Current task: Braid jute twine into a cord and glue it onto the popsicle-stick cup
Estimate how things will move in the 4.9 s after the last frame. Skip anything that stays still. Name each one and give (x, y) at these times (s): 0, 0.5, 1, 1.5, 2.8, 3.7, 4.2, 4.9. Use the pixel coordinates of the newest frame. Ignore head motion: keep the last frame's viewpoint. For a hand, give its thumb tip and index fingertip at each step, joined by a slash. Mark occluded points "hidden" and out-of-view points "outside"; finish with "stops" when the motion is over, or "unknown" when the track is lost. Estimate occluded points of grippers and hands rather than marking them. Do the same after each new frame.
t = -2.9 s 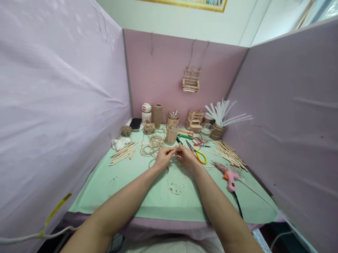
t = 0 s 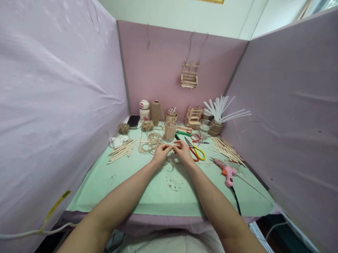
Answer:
jute twine braid: (172, 148) (170, 148) (170, 147) (177, 154) (174, 150) (163, 153) (158, 155) (158, 151)
left hand: (172, 146)/(172, 148) (170, 145)/(171, 146) (171, 145)/(170, 147) (177, 152)/(177, 156) (176, 149)/(178, 150) (156, 138)/(157, 136) (147, 134)/(147, 130) (162, 139)/(163, 139)
right hand: (173, 146)/(175, 142) (172, 145)/(171, 146) (171, 145)/(171, 147) (180, 141)/(180, 145) (178, 141)/(177, 146) (164, 153)/(164, 155) (166, 161)/(164, 164) (172, 145)/(170, 144)

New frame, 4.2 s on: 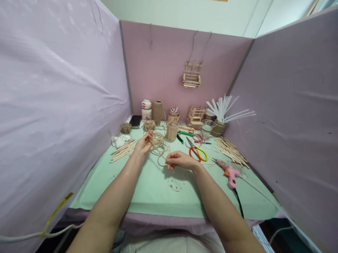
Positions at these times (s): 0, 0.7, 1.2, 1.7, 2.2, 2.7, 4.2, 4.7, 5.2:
jute twine braid: (160, 155) (159, 151) (169, 150) (170, 150) (171, 151) (171, 150) stops
left hand: (148, 133)/(149, 129) (164, 139)/(165, 139) (172, 146)/(173, 148) (172, 147)/(174, 149) (173, 150)/(175, 154) (173, 147)/(173, 152) (171, 145)/(172, 147) stops
right hand: (167, 161)/(166, 164) (174, 145)/(172, 144) (174, 147)/(171, 144) (175, 144)/(174, 147) stops

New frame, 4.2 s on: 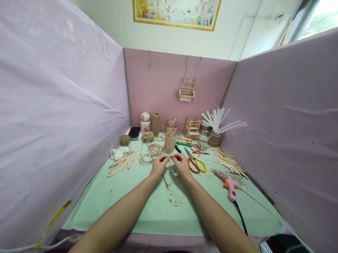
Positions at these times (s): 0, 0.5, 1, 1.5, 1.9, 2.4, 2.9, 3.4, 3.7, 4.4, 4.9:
jute twine braid: (169, 159) (170, 159) (171, 159) (166, 170) (170, 165) (176, 166) (174, 163) (176, 166) (177, 166) (171, 162) (172, 164)
left hand: (170, 157)/(171, 158) (170, 157)/(171, 158) (171, 159)/(172, 160) (170, 157)/(169, 158) (174, 162)/(173, 164) (180, 165)/(177, 169) (176, 161)/(178, 162) (179, 167)/(180, 168) (182, 167)/(181, 169) (171, 160)/(172, 161) (173, 162)/(175, 164)
right hand: (173, 157)/(172, 157) (173, 156)/(171, 157) (173, 157)/(172, 158) (172, 157)/(171, 158) (173, 157)/(174, 158) (182, 151)/(182, 155) (178, 152)/(175, 159) (178, 153)/(179, 156) (179, 153)/(180, 157) (173, 158)/(172, 159) (174, 156)/(174, 159)

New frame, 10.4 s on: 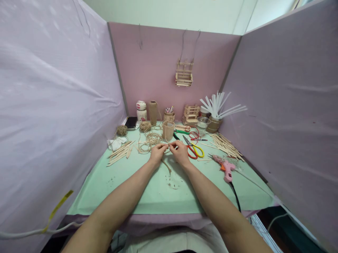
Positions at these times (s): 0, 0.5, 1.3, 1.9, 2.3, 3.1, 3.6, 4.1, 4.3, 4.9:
left hand: (169, 145)/(168, 146) (168, 145)/(167, 146) (176, 150)/(174, 154) (172, 147)/(173, 148) (174, 151)/(175, 153) (173, 147)/(174, 148) (171, 147)/(172, 149) (170, 146)/(170, 147) (170, 146)/(170, 147) (171, 148)/(172, 151)
right hand: (171, 145)/(170, 147) (170, 145)/(170, 146) (177, 141)/(177, 144) (176, 138)/(174, 144) (174, 141)/(176, 145) (177, 140)/(177, 147) (171, 146)/(170, 148) (170, 143)/(172, 146) stops

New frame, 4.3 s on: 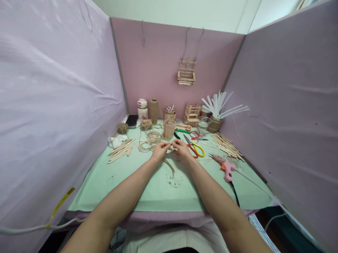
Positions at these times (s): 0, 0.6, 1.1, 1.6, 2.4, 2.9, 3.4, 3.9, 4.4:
left hand: (171, 144)/(171, 145) (172, 146)/(172, 149) (170, 145)/(169, 146) (171, 144)/(171, 145) (170, 144)/(169, 145) (169, 143)/(168, 144) (174, 149)/(172, 152) (175, 147)/(176, 148) (176, 149)/(177, 150)
right hand: (171, 141)/(173, 144) (171, 142)/(173, 143) (172, 143)/(173, 140) (172, 144)/(173, 143) (171, 143)/(171, 145) (170, 142)/(171, 145) (174, 142)/(174, 145) (180, 136)/(181, 139) (173, 143)/(174, 145)

